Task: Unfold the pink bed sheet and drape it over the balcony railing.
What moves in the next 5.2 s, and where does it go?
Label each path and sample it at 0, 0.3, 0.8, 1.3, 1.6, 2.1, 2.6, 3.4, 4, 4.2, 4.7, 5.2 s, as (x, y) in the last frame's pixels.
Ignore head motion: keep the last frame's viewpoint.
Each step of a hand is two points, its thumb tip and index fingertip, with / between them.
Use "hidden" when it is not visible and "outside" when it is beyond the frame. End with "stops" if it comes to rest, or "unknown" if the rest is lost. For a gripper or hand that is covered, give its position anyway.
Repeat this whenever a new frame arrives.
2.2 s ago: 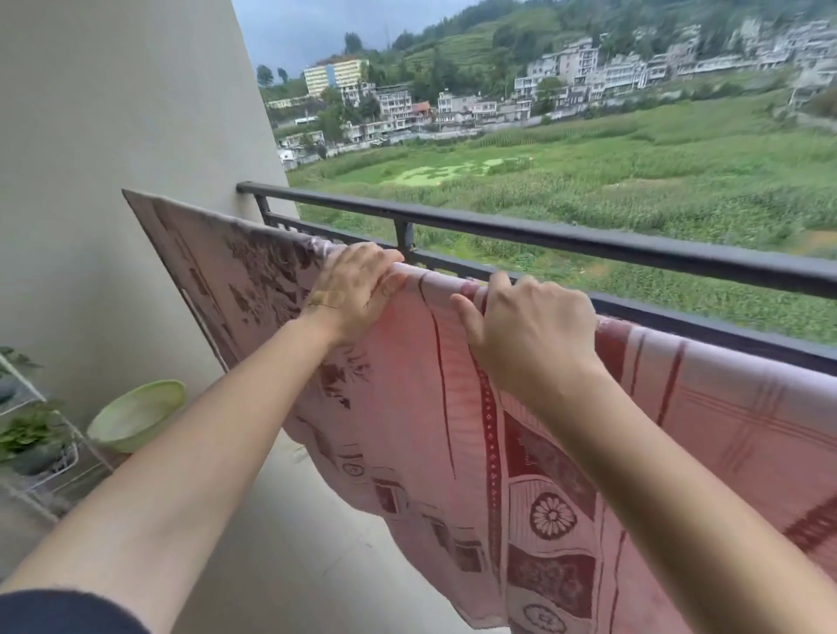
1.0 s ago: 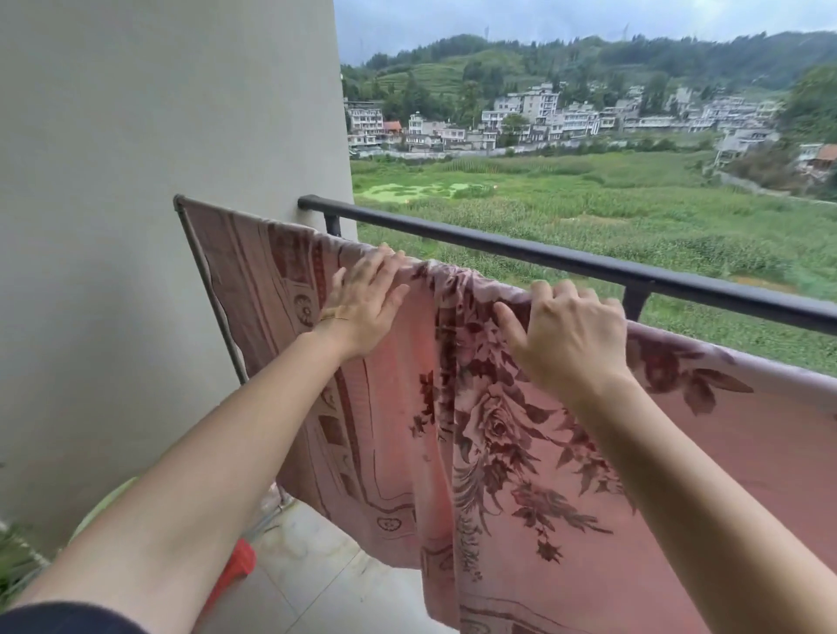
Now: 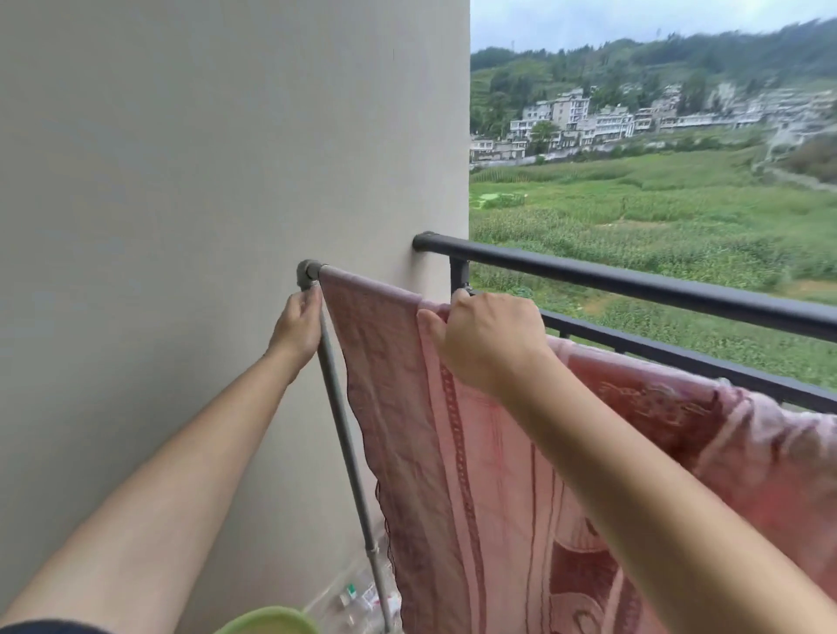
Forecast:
pink patterned bed sheet: (588, 497) (477, 450) (445, 437) (498, 458) (651, 584) outside outside hidden hidden hidden hidden hidden
left hand: (318, 283)/(328, 308) (296, 270)/(301, 292) (276, 239)/(299, 267) (409, 234)/(404, 271) (602, 312)/(595, 315) outside unknown
right hand: (422, 302)/(456, 308) (344, 259)/(365, 282) (302, 259)/(334, 279) (476, 255)/(516, 297) (778, 352)/(799, 365) unknown

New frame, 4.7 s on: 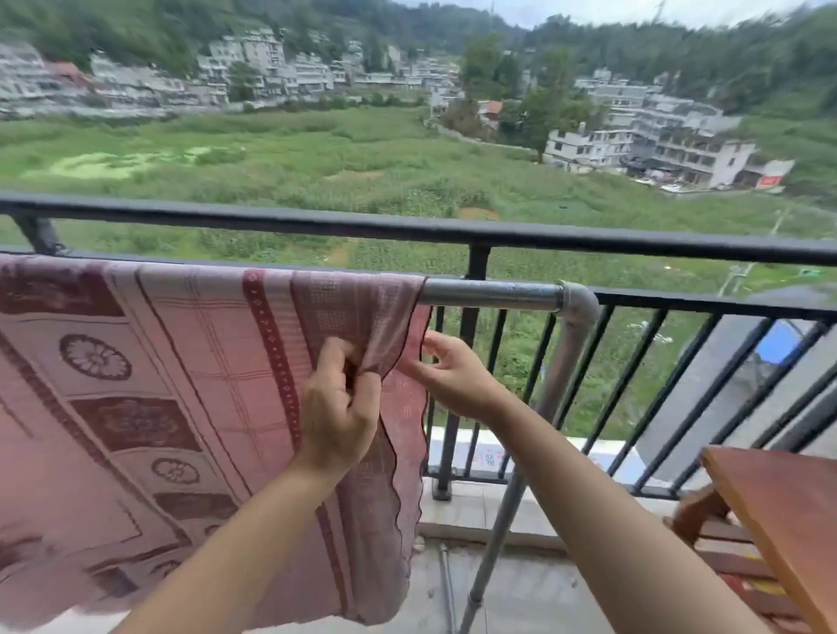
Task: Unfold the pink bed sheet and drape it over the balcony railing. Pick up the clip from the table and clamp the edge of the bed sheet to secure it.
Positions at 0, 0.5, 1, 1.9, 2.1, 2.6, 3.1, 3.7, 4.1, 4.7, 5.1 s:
pink patterned bed sheet: (196, 425) (176, 504) (153, 549) (297, 485) (295, 471) outside stops
pale gray clip: hidden hidden hidden hidden hidden hidden outside outside outside (737, 495) (599, 460)
left hand: (362, 369)/(365, 367) (368, 342)/(354, 316) (511, 318)/(495, 301) (629, 406)/(617, 421) (605, 413)/(588, 419) (673, 516)/(652, 517) outside outside outside (681, 532)/(663, 521) (586, 520)/(580, 493)
right hand: (392, 352)/(387, 347) (473, 378)/(473, 315) (504, 235)/(492, 244) (650, 270)/(636, 257) (610, 313)/(602, 321) (831, 543)/(819, 534) outside outside outside (744, 502)/(744, 497) (608, 466)/(607, 457)

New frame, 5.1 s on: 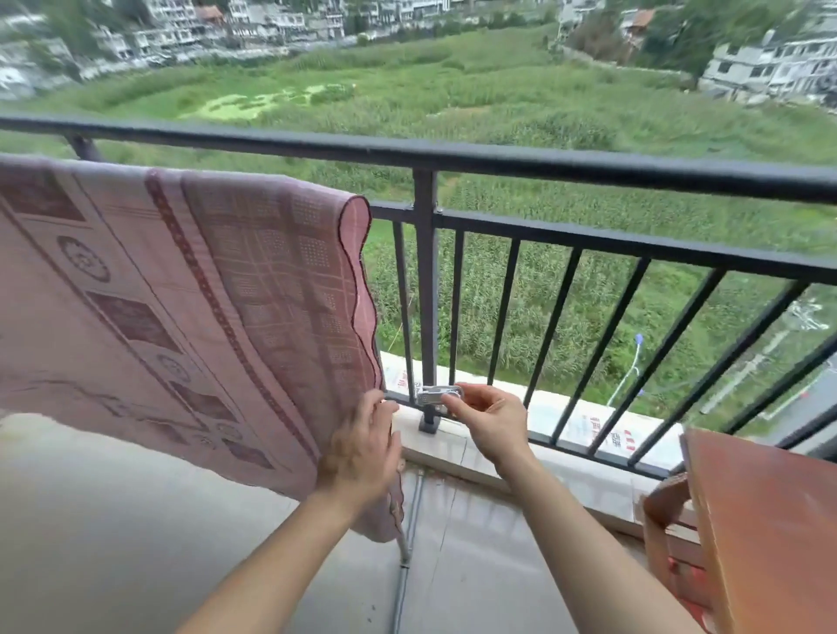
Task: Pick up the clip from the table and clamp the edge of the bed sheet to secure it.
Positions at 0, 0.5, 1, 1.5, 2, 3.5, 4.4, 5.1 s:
pink patterned bed sheet: (177, 327) (157, 318) (167, 312) (158, 314) (157, 316) hidden (423, 464) (423, 464)
pale gray clip: (438, 393) (474, 354) (393, 329) (378, 314) stops
pale gray clip: hidden hidden hidden hidden hidden hidden outside (500, 451)
left hand: (396, 442)/(395, 416) (376, 379)/(370, 367) (372, 414)/(374, 422) (366, 426)/(373, 421) (357, 433)/(369, 421) outside (690, 589)/(673, 542) (382, 515)/(399, 482)
right hand: (443, 400)/(453, 394) (476, 362)/(483, 353) (413, 334)/(416, 327) (397, 318)/(401, 310) (408, 321)/(416, 292) outside (830, 630)/(834, 616) (489, 465)/(496, 451)

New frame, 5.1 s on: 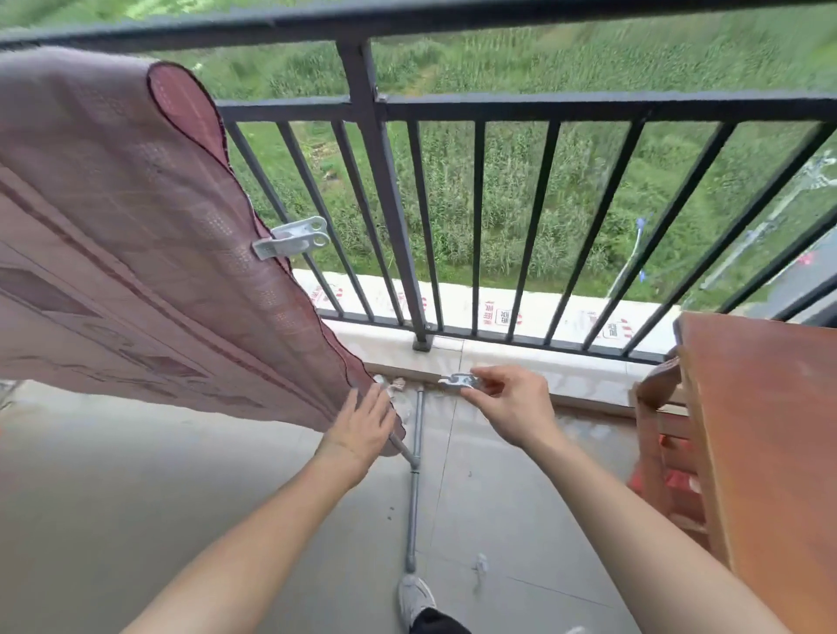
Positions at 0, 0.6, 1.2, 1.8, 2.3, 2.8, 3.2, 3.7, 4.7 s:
pink patterned bed sheet: (137, 268) (243, 330) (255, 344) (134, 239) stops
pale gray clip: (460, 382) (454, 401) (420, 396) hidden hidden hidden (494, 442) hidden hidden
pale gray clip: outside outside outside outside outside outside outside (369, 401) outside
left hand: (361, 450)/(376, 415) (363, 376)/(364, 369) (376, 394)/(368, 385) (417, 388)/(412, 363) (722, 528)/(715, 491) outside (725, 542)/(707, 507) (270, 467)/(264, 427) outside
right hand: (462, 390)/(471, 373) (447, 427)/(448, 413) (394, 407)/(396, 399) (480, 414)/(495, 383) (831, 626)/outside outside outside (357, 404)/(387, 420) outside

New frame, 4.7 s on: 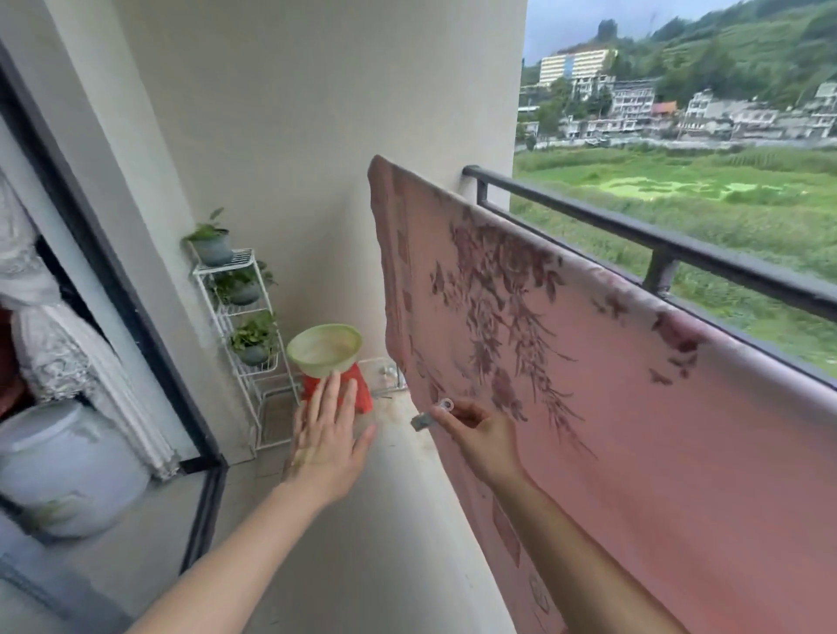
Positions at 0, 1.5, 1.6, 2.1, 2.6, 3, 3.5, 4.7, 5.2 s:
pink patterned bed sheet: (562, 379) (562, 379) (562, 379) (562, 379) (405, 213) (408, 213) (402, 215) (705, 462) (705, 462)
pale gray clip: (432, 414) (357, 219) (358, 221) (374, 225) (372, 219) (371, 216) (359, 183) (382, 205) (382, 205)
left hand: (370, 417)/(346, 378) (334, 227)/(328, 219) (338, 228)/(332, 222) (376, 215)/(378, 217) (385, 209)/(394, 213) (385, 214)/(389, 220) (381, 217)/(385, 219) (357, 213)/(361, 215) (370, 233)/(377, 227)
right hand: (433, 410)/(430, 421) (361, 216)/(362, 218) (363, 218)/(364, 220) (379, 223)/(381, 224) (375, 214)/(377, 218) (373, 209)/(377, 214) (353, 178)/(357, 177) (361, 191)/(363, 184) (380, 243)/(394, 229)

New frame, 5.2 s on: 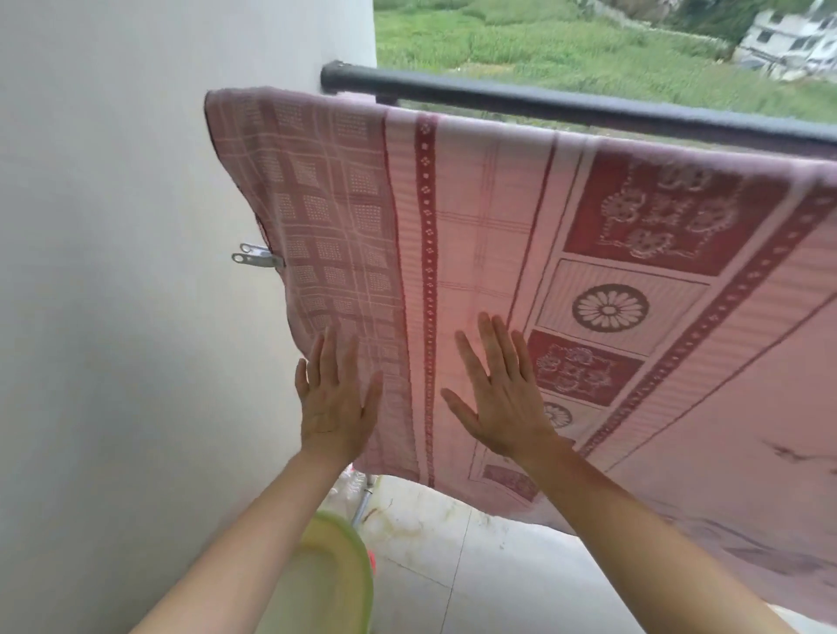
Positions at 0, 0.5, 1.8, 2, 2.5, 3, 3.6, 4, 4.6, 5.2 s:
left hand: (375, 375)/(351, 339) outside unknown
right hand: (447, 386)/(465, 329) outside unknown

